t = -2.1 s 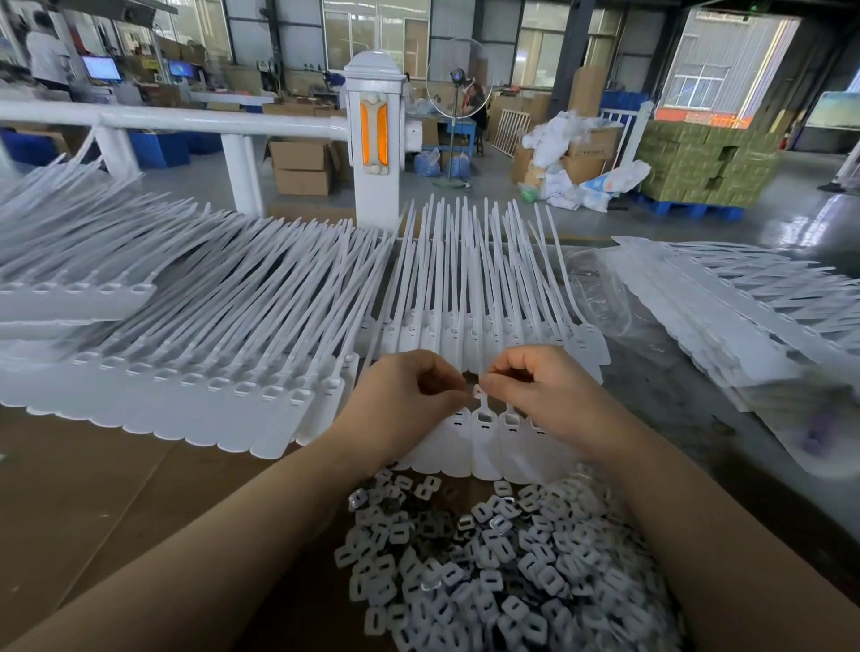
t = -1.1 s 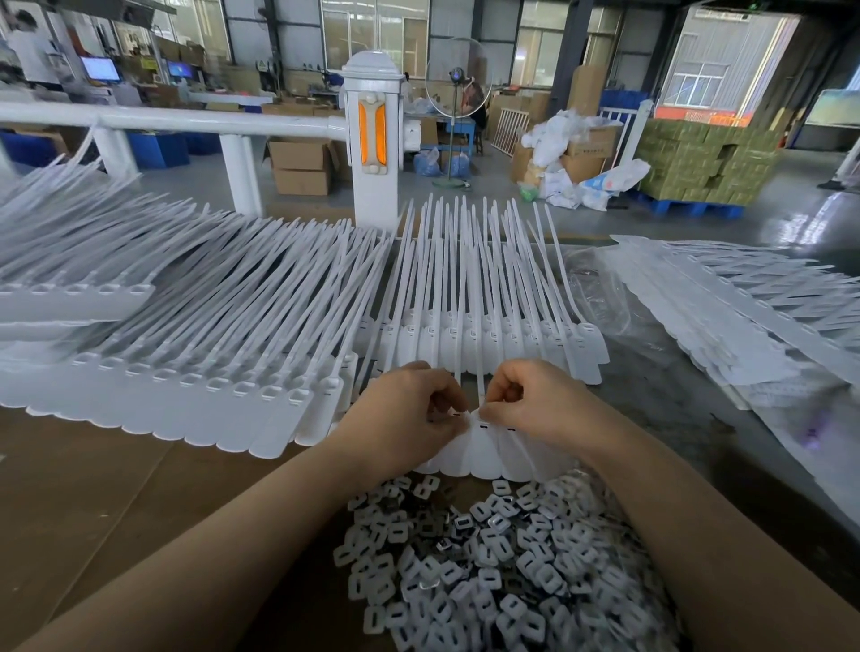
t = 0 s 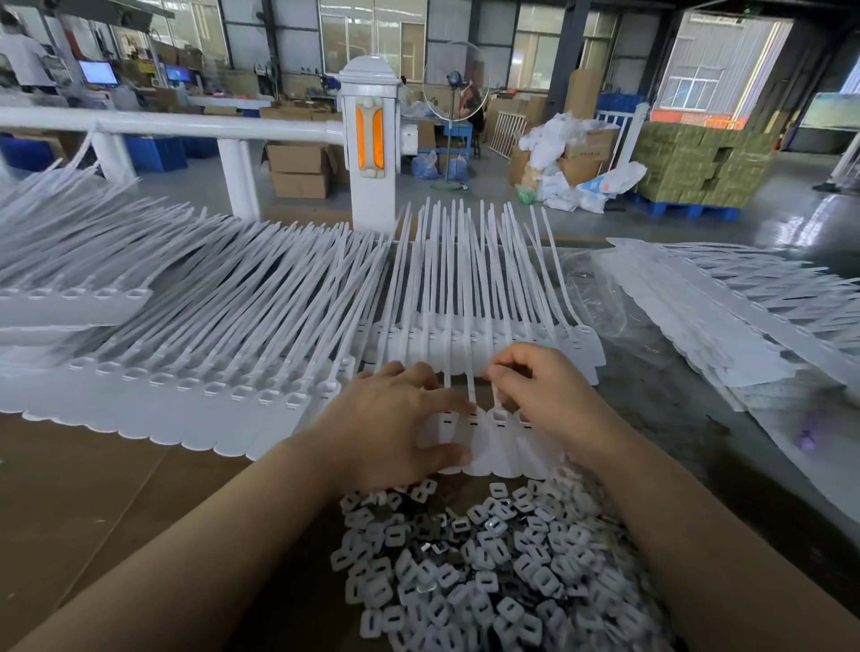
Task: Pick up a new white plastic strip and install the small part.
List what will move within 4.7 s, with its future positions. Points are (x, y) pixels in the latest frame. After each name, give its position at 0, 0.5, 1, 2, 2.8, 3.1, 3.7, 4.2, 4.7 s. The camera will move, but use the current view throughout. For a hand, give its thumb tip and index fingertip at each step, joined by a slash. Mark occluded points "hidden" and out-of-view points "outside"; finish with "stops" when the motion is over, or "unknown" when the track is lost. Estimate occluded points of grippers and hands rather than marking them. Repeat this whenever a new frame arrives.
small metal clip: hidden hidden hidden (449, 392) (455, 385) (495, 387) (498, 412) stops
left hand: (475, 452)/(481, 400) (461, 460)/(476, 425) (449, 529)/(465, 512) (454, 383)/(449, 373) (456, 385)/(452, 360) (462, 417)/(467, 393) (462, 421)/(467, 402) (462, 424)/(469, 405) (507, 492)/(527, 483)
right hand: (486, 364)/(479, 373) (472, 384)/(466, 388) (479, 373)/(471, 380) (452, 400)/(457, 392) (463, 379)/(457, 383) (492, 375)/(490, 386) (495, 404)/(498, 412) (499, 402)/(494, 402) (492, 390)/(489, 392)

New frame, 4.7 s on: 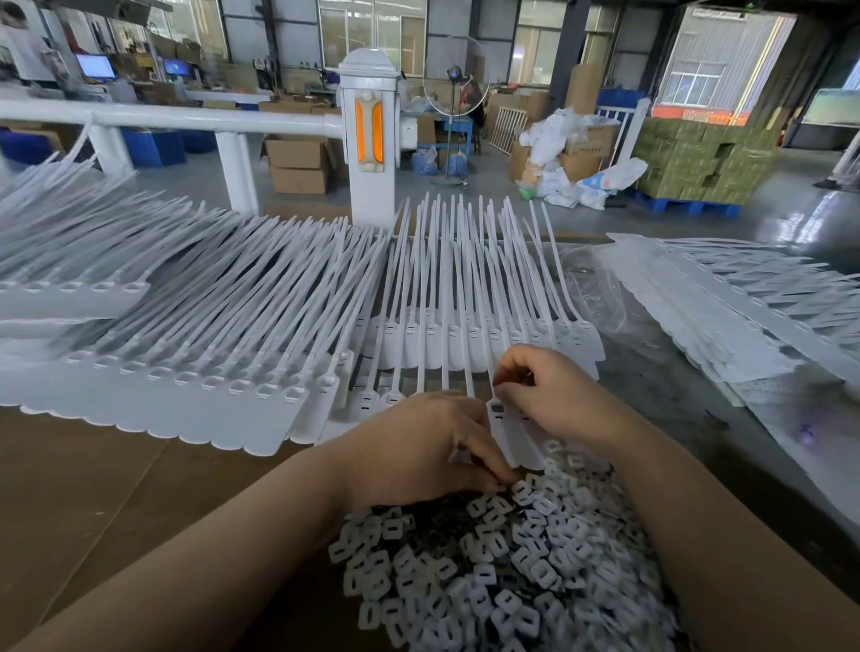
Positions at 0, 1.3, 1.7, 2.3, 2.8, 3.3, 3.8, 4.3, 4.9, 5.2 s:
small white plastic cap: hidden (466, 386) (496, 397) (496, 406) hidden hidden hidden hidden hidden hidden
left hand: (505, 485)/(526, 476) (462, 385)/(463, 392) (465, 411)/(470, 403) (467, 419)/(472, 414) (474, 414)/(505, 389) (486, 414)/(510, 387) (478, 426)/(505, 398) (450, 516)/(469, 493) (459, 392)/(461, 391) (460, 378)/(459, 383)
right hand: (491, 384)/(487, 386) (465, 384)/(465, 387) (492, 388)/(494, 390) (491, 400)/(496, 404) (500, 374)/(498, 389) (500, 362)/(502, 383) (497, 360)/(501, 382) (495, 360)/(498, 380) (492, 341)/(487, 347) (463, 374)/(459, 378)

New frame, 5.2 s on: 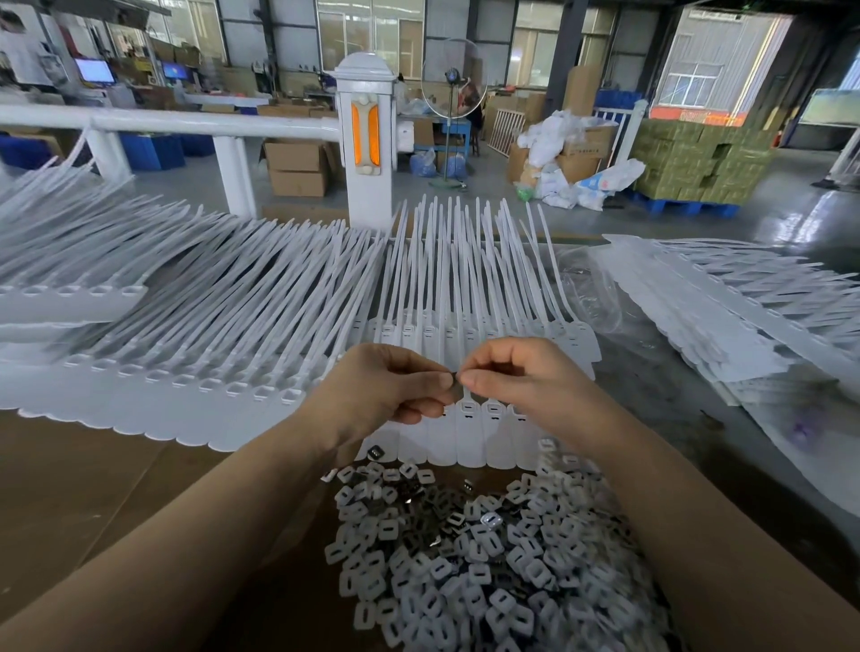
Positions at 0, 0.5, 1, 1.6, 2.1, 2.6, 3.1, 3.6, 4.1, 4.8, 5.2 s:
small metal clip: (456, 379) (461, 381) (516, 403) (518, 408) (520, 407) (518, 409) (518, 409) hidden hidden hidden hidden
small white plastic cap: hidden hidden hidden hidden hidden hidden hidden (457, 393) (504, 391) (519, 406) (520, 409)
left hand: (455, 379)/(455, 385) (464, 385)/(463, 384) (430, 391)/(430, 382) (431, 389)/(431, 378) (437, 401)/(440, 392) (432, 484)/(441, 478) (437, 460)/(439, 449) (457, 396)/(451, 397) (454, 408)/(450, 403) (456, 418)/(455, 412) (458, 422)/(459, 416)
right hand: (459, 375)/(455, 379) (460, 372)/(458, 381) (513, 387)/(521, 404) (521, 399)/(523, 409) (522, 387)/(512, 389) (498, 372)/(494, 371) (493, 372)/(490, 372) (459, 389)/(460, 390) (502, 384)/(502, 390) (523, 400)/(523, 405) (526, 407)/(524, 410)

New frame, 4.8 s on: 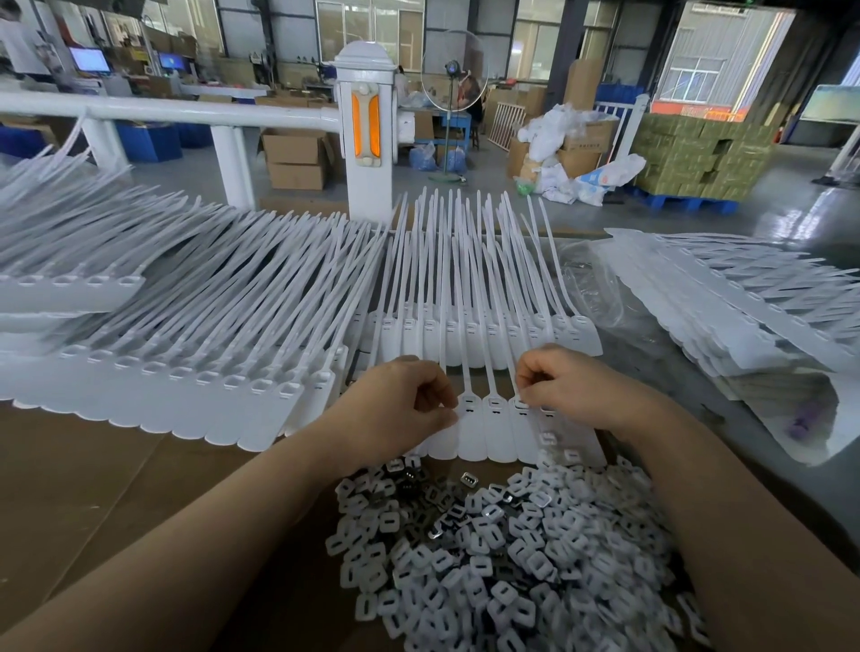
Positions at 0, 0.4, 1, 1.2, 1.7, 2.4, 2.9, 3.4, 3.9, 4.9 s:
small metal clip: hidden hidden hidden hidden hidden hidden hidden (505, 395) (549, 383) (535, 360)
left hand: (456, 411)/(455, 405) (458, 414)/(459, 408) (487, 421)/(505, 393) (488, 415)/(518, 378) (494, 409)/(536, 389) (458, 507)/(469, 484) (488, 475)/(490, 461) (507, 399)/(495, 388) (548, 388)/(539, 383) (540, 353)/(531, 367)
right hand: (523, 393)/(523, 398) (526, 400)/(524, 403) (516, 401)/(513, 400) (525, 375)/(511, 378) (514, 356)/(507, 362) (511, 355)/(507, 359) (512, 356)/(510, 362) (525, 343)/(517, 348) (536, 335)/(528, 338) (533, 355)/(523, 363)

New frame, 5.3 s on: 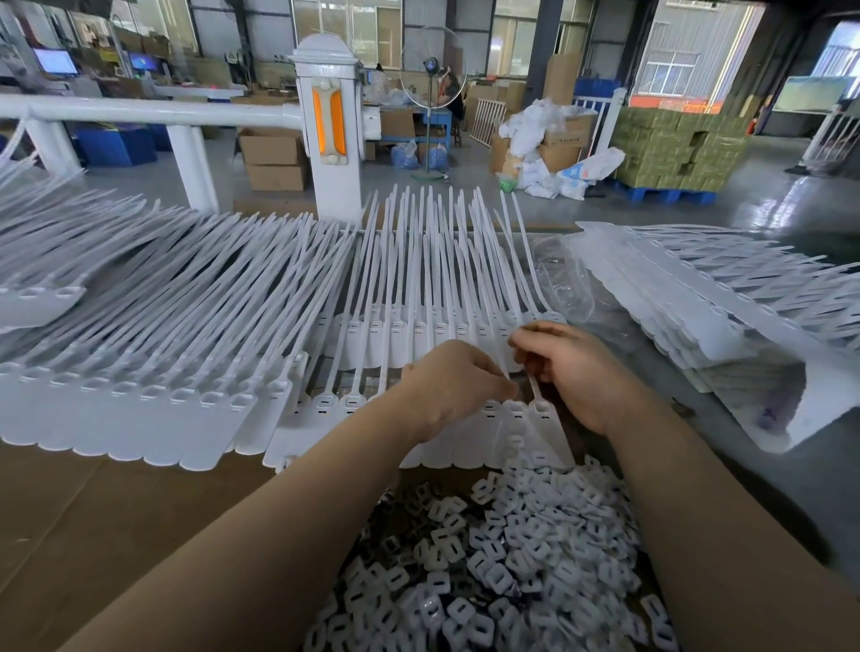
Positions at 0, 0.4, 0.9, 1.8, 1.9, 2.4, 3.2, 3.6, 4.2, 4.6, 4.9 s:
small metal clip: hidden hidden hidden hidden hidden hidden (474, 398) (480, 395) (484, 377) (484, 379) (490, 372)
left hand: (522, 386)/(511, 395) (524, 392)/(504, 403) (530, 402)/(509, 400) (456, 476)/(461, 454) (430, 512)/(435, 478) (448, 478)/(444, 467) (468, 419)/(465, 400) (481, 410)/(486, 414) (476, 390)/(477, 385) (477, 392)/(476, 385) (485, 378)/(482, 378)
right hand: (509, 333)/(502, 346) (504, 332)/(496, 346) (503, 329)/(496, 345) (503, 337)/(496, 348) (503, 337)/(496, 349) (500, 338)/(495, 348) (474, 387)/(475, 385) (479, 389)/(474, 387) (484, 387)/(488, 387) (488, 379)/(481, 381) (492, 372)/(488, 378)

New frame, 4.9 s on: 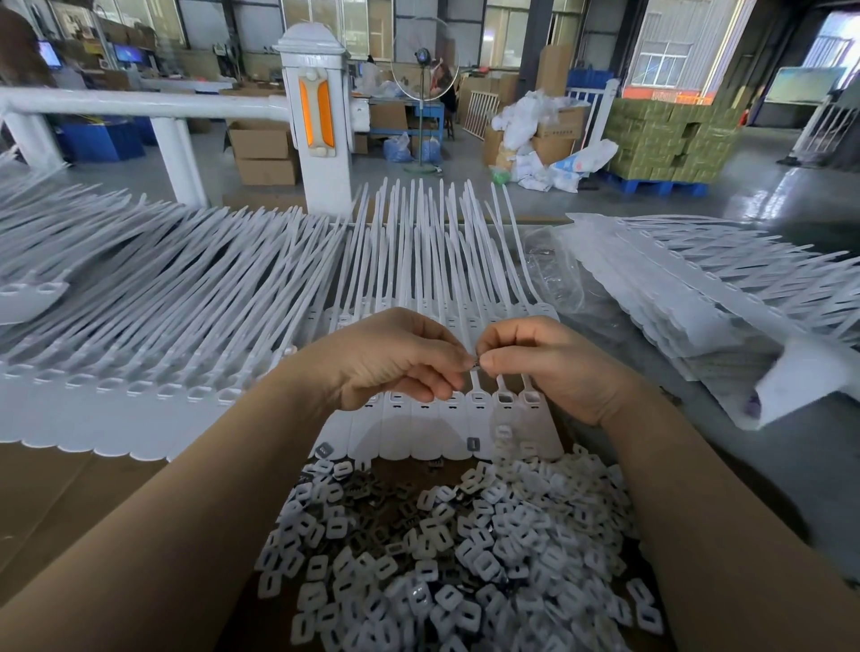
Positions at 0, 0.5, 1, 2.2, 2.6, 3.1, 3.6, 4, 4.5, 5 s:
small metal clip: (477, 363) (528, 398) (533, 398) (532, 400) (532, 400) (532, 400) (532, 400) (532, 400) hidden hidden
left hand: (472, 369)/(469, 369) (525, 390)/(512, 401) (526, 395)/(512, 386) (509, 435)/(525, 428) (502, 395)/(492, 401) (507, 369)/(497, 388) (509, 372)/(485, 386) (513, 382)/(491, 388) (538, 448)/(544, 437) (520, 383)/(519, 391)
right hand: (480, 363)/(476, 369) (507, 322)/(498, 334) (500, 326)/(493, 337) (500, 326)/(494, 339) (500, 329)/(494, 340) (499, 329)/(494, 341) (498, 330)/(492, 342) (499, 331)/(494, 341) (497, 334)/(495, 344) (504, 324)/(495, 331)

